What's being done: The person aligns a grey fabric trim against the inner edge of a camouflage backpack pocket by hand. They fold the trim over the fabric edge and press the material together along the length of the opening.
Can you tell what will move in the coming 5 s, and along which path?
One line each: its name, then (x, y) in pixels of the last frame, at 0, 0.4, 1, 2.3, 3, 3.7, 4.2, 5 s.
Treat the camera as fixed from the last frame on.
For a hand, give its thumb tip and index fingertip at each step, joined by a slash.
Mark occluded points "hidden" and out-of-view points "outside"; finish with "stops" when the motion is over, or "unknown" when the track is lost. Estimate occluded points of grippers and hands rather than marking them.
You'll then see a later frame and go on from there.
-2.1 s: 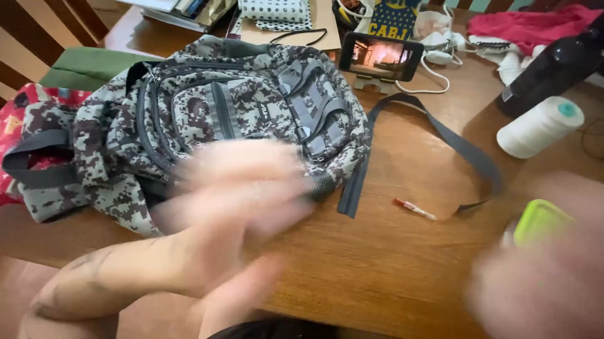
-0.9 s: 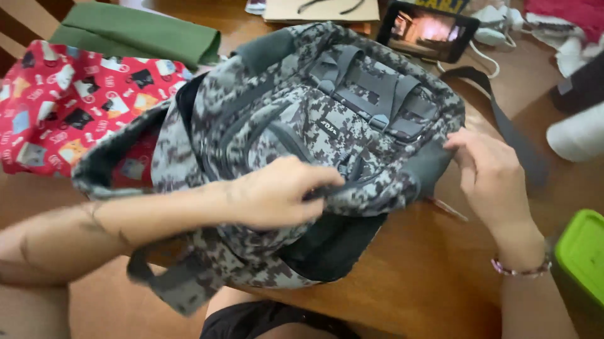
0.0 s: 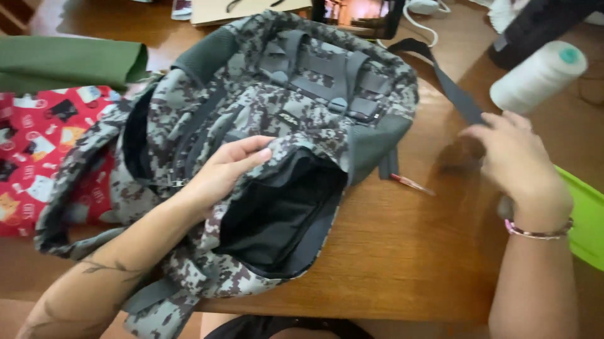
grey camouflage backpack: (260, 151) (259, 152) (247, 172) (260, 187) (262, 176) stops
long grey fabric trim strip: (458, 97) (468, 111) (459, 163) (446, 230) (447, 231) (442, 240) (444, 241) (440, 245)
left hand: (272, 153)/(288, 145) (272, 155)/(287, 151) (348, 291)/(363, 267) (342, 215)/(342, 224) (322, 192)/(334, 195) (329, 193)/(338, 192) (337, 196)/(341, 190) (350, 210)/(338, 192)
right hand: (488, 161)/(461, 141) (482, 180)/(463, 170) (401, 241)/(388, 244) (335, 221)/(339, 208) (333, 227)/(327, 214) (329, 239)/(342, 256) (345, 217)/(345, 221) (352, 211)/(352, 212)

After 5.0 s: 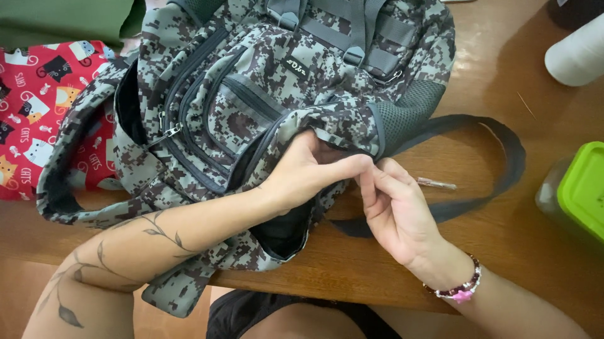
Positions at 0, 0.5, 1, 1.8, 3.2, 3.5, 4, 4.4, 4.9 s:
grey camouflage backpack: (269, 104) (276, 113) (278, 113) (278, 105) (270, 109) stops
long grey fabric trim strip: (491, 198) (490, 203) (495, 194) (499, 202) (505, 211) (508, 213) (509, 214) stops
left hand: (379, 154)/(361, 142) (358, 142)/(343, 163) (339, 121)/(357, 115) (342, 135)/(345, 122) (361, 139)/(330, 121) (363, 136)/(328, 124) (370, 151)/(335, 120) (359, 140)/(341, 114) (372, 144)/(340, 128)
right hand: (376, 168)/(377, 168) (364, 160)/(391, 155) (414, 142)/(407, 145) (394, 117)/(401, 121) (388, 124)/(397, 119) (390, 124)/(398, 119) (392, 123)/(401, 115) (391, 124)/(399, 115) (388, 126)/(397, 116)

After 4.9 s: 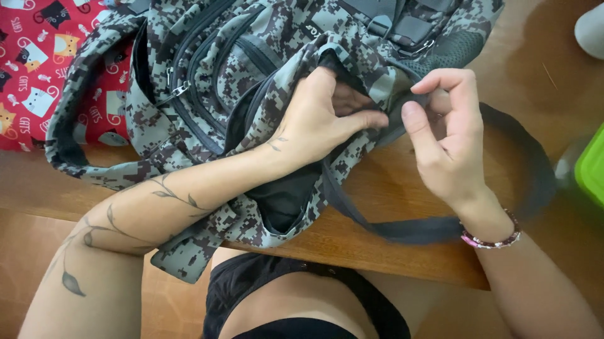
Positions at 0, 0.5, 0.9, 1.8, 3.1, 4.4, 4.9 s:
long grey fabric trim strip: (524, 211) (531, 214) (525, 227) (514, 229) (532, 219) (517, 217) (528, 205)
left hand: (389, 122)/(356, 103) (389, 115)/(380, 107) (381, 117)/(331, 133) (371, 125)/(360, 109) (373, 123)/(326, 131) (369, 114)/(353, 127) (372, 122)/(350, 136)
right hand: (408, 104)/(420, 94) (404, 108)/(427, 94) (577, 14)/(581, 15) outside (405, 198)/(406, 193) (487, 247)/(460, 222) (440, 168)/(437, 139)

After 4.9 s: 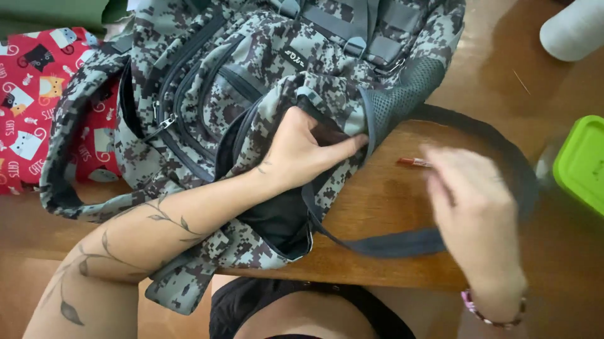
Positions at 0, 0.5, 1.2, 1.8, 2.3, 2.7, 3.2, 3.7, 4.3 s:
grey camouflage backpack: (264, 99) (267, 95) (272, 94) (274, 91) (273, 93) (275, 94) stops
long grey fabric trim strip: (521, 209) (501, 221) (512, 211) (493, 210) (489, 212) (492, 214) (495, 217) stops
left hand: (363, 139)/(342, 154) (363, 133)/(359, 131) (360, 131)/(355, 115) (360, 129)/(356, 116) (358, 126)/(354, 114) (361, 133)/(357, 133) (366, 139)/(367, 130) (363, 118)/(361, 108) (365, 129)/(364, 107)
right hand: (433, 177)/(427, 150) (397, 211)/(402, 215) (398, 154)/(398, 144) (383, 145)/(384, 147) (361, 153)/(371, 152) (362, 150)/(372, 154) (363, 151)/(371, 158) (364, 155)/(373, 167) (367, 153)/(372, 154)

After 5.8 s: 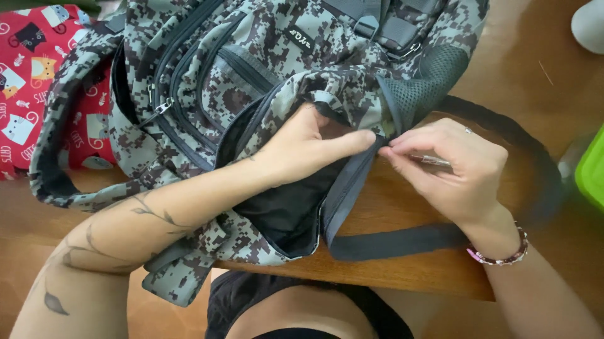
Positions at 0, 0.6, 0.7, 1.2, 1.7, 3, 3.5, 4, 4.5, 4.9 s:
grey camouflage backpack: (269, 83) (258, 97) (260, 100) (260, 106) (247, 115) (233, 131) (248, 105) (241, 101) (255, 104) (255, 102)
long grey fabric trim strip: (528, 221) (478, 250) (483, 249) (487, 249) (475, 261) (468, 298) (260, 314) (254, 298) (260, 283) (256, 288)
left hand: (373, 134)/(370, 143) (336, 200)/(338, 196) (338, 184)/(334, 184) (320, 183)/(341, 142) (212, 126)/(200, 141) (156, 34)/(194, 48) (278, 132)/(265, 59) (266, 73)/(302, 79) (278, 122)/(289, 120) (270, 131)/(285, 126)
right hand: (381, 144)/(393, 151) (396, 146)/(403, 141) (393, 153)/(397, 147) (395, 161)/(395, 158) (415, 159)/(415, 162) (359, 252)/(336, 216) (266, 214)/(270, 198) (344, 179)/(324, 166) (328, 169)/(321, 165) (331, 169)/(327, 170)

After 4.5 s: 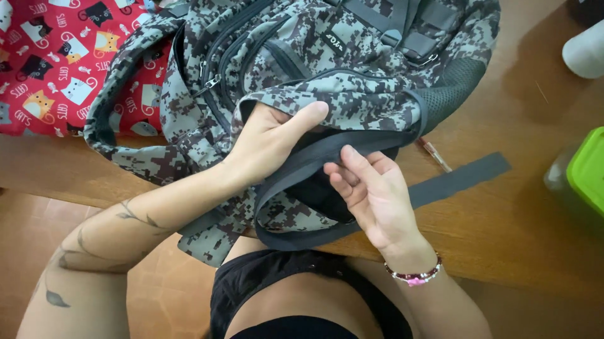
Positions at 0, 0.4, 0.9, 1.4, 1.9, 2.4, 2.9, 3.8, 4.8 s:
left hand: (322, 99)/(329, 100) (314, 105)/(325, 105) (309, 109)/(326, 108) (309, 85)/(328, 79) (315, 102)/(333, 99) (320, 110)/(337, 108) (336, 122)/(343, 112) (336, 125)/(335, 125) (362, 123)/(346, 117)
right hand: (352, 152)/(345, 149) (355, 150)/(351, 150) (354, 148)/(347, 146) (357, 162)/(351, 152) (352, 147)/(344, 142) (349, 144)/(347, 135) (352, 137)/(352, 136) (366, 131)/(367, 131) (372, 134)/(366, 140)

